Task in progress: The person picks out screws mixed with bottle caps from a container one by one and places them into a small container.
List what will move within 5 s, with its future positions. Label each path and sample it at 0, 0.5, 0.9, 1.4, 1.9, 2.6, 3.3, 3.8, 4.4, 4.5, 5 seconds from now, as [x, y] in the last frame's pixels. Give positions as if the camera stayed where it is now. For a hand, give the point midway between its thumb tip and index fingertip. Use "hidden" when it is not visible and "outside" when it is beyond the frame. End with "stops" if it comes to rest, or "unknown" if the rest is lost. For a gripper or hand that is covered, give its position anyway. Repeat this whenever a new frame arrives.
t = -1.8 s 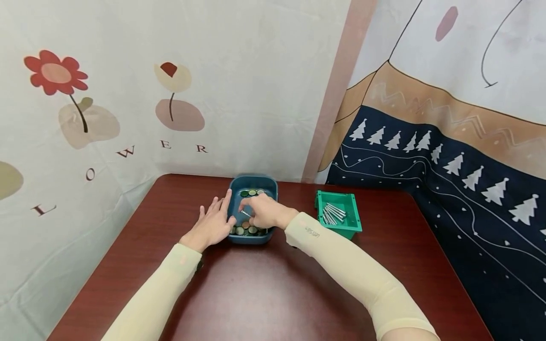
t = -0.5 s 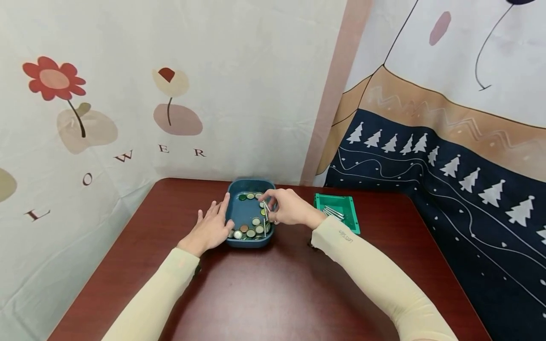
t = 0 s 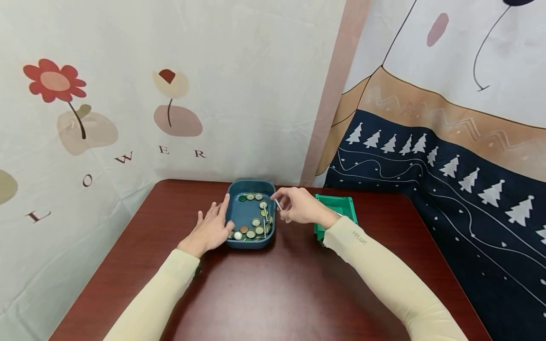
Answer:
silver screw: [278, 205] [295, 202] [307, 201] [322, 201] [329, 207] hidden hidden hidden hidden hidden hidden
right hand: [268, 209] [283, 205] [296, 203] [312, 203] [320, 208] [319, 207] [306, 199] [283, 204] [251, 215] [248, 217] [247, 221]

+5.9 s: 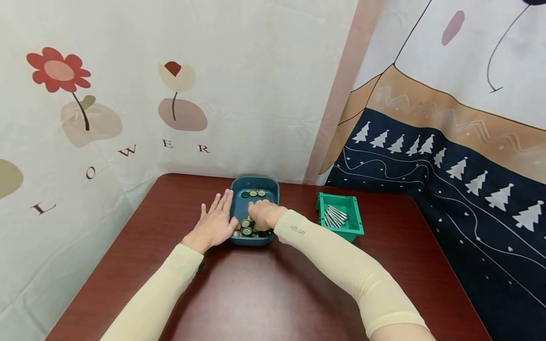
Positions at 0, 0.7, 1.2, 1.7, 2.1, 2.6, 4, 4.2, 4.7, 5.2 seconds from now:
silver screw: hidden [250, 213] [251, 208] [257, 205] [270, 202] [290, 203] [328, 201] [331, 203] [333, 209] hidden
right hand: [243, 217] [241, 214] [242, 209] [247, 206] [260, 203] [280, 203] [322, 202] [324, 203] [326, 207] [326, 207]

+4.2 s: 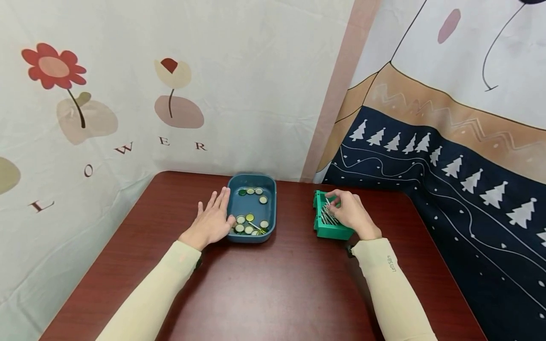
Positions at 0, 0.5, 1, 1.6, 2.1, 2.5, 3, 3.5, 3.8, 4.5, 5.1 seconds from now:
right hand: [320, 201] [323, 204] [323, 204] [317, 202] [300, 204] [286, 209] [265, 214] [250, 217] [245, 220] [244, 222] [238, 222]

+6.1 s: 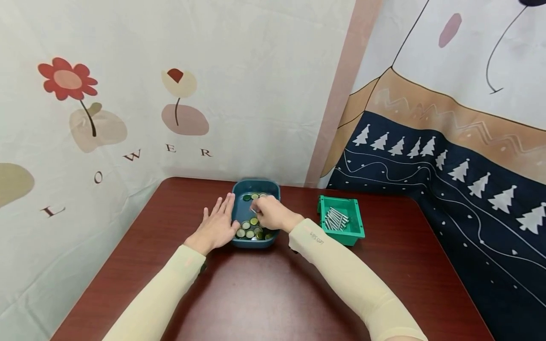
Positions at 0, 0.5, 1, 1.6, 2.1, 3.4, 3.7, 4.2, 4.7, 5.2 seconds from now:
silver screw: [257, 212] [258, 206] [263, 210] [273, 210] [284, 208] [315, 204] [322, 203] [330, 203] [334, 205] [334, 207]
right hand: [246, 212] [249, 209] [253, 212] [263, 212] [274, 209] [304, 204] [311, 203] [320, 203] [325, 205] [326, 206]

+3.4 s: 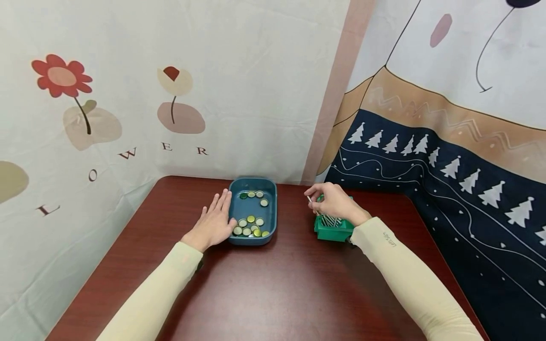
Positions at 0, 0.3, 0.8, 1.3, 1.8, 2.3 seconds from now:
silver screw: [311, 201] [317, 200] [325, 200] [330, 202] [330, 204] hidden
right hand: [300, 201] [307, 200] [316, 201] [321, 202] [322, 203] unknown

